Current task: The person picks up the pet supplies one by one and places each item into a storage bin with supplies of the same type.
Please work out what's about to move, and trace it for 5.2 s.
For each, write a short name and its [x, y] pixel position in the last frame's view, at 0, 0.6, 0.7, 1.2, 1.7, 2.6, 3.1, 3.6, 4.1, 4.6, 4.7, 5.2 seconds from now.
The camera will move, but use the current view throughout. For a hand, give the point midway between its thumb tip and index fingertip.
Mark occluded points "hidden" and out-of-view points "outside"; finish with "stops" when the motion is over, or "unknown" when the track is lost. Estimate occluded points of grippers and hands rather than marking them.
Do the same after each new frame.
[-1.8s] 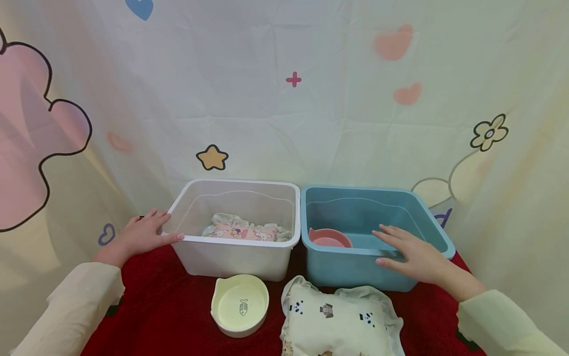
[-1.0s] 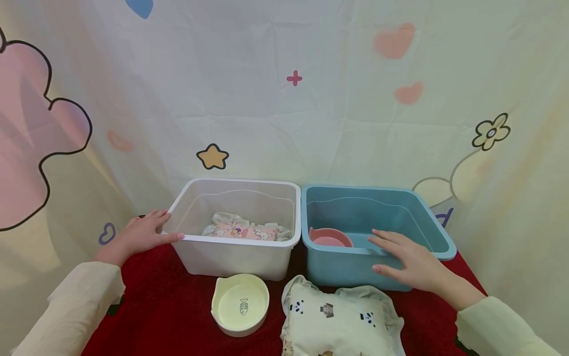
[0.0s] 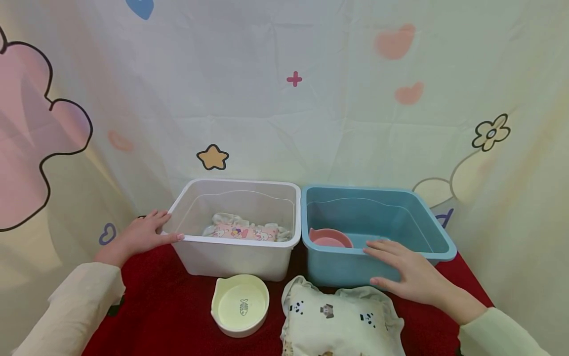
right hand: [365, 260] [361, 269] [360, 272] [355, 280] [352, 287] [351, 295] [351, 294] [350, 295] [350, 296] stops

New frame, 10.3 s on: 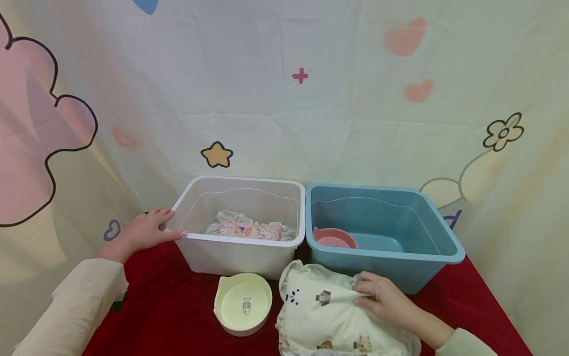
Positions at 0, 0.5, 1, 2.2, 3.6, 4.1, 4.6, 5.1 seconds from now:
cream ruffled pillow with animal print: [340, 318] [336, 315] [333, 311] [325, 304] [316, 291] [308, 279] [303, 274] [298, 268]
right hand: [349, 294] [345, 289] [341, 285] [335, 276] [327, 262] [322, 252] [317, 246] [312, 241]

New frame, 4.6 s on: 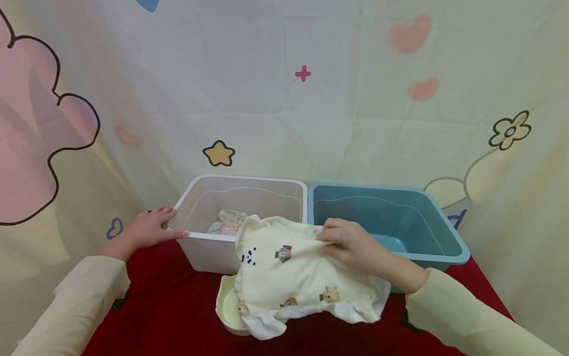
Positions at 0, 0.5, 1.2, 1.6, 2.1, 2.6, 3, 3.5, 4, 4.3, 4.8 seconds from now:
cream ruffled pillow with animal print: [305, 274] [300, 268] [292, 256] [286, 249] [280, 243] [275, 234] [272, 229] [268, 223] [263, 218] [262, 215] [260, 212]
right hand: [319, 246] [315, 241] [306, 231] [302, 226] [297, 221] [292, 214] [290, 210] [287, 205] [283, 201] [282, 200] [279, 193]

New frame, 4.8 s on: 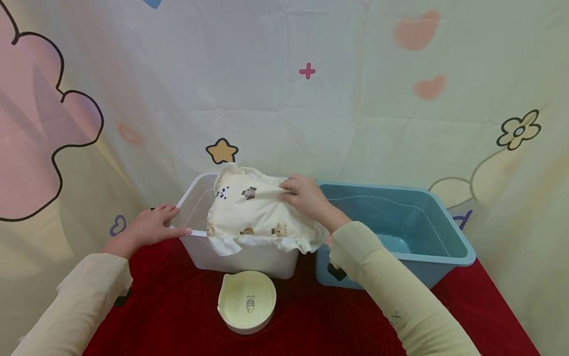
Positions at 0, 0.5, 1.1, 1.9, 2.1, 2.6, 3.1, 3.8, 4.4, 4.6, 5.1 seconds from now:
cream ruffled pillow with animal print: [262, 211] [259, 205] [256, 200] [255, 197] [253, 197] [253, 198] [252, 203] [251, 212] [251, 217] [249, 221] [248, 221]
right hand: [282, 192] [280, 187] [278, 185] [276, 182] [275, 182] [274, 182] [272, 188] [269, 197] [267, 203] [266, 206] [265, 207]

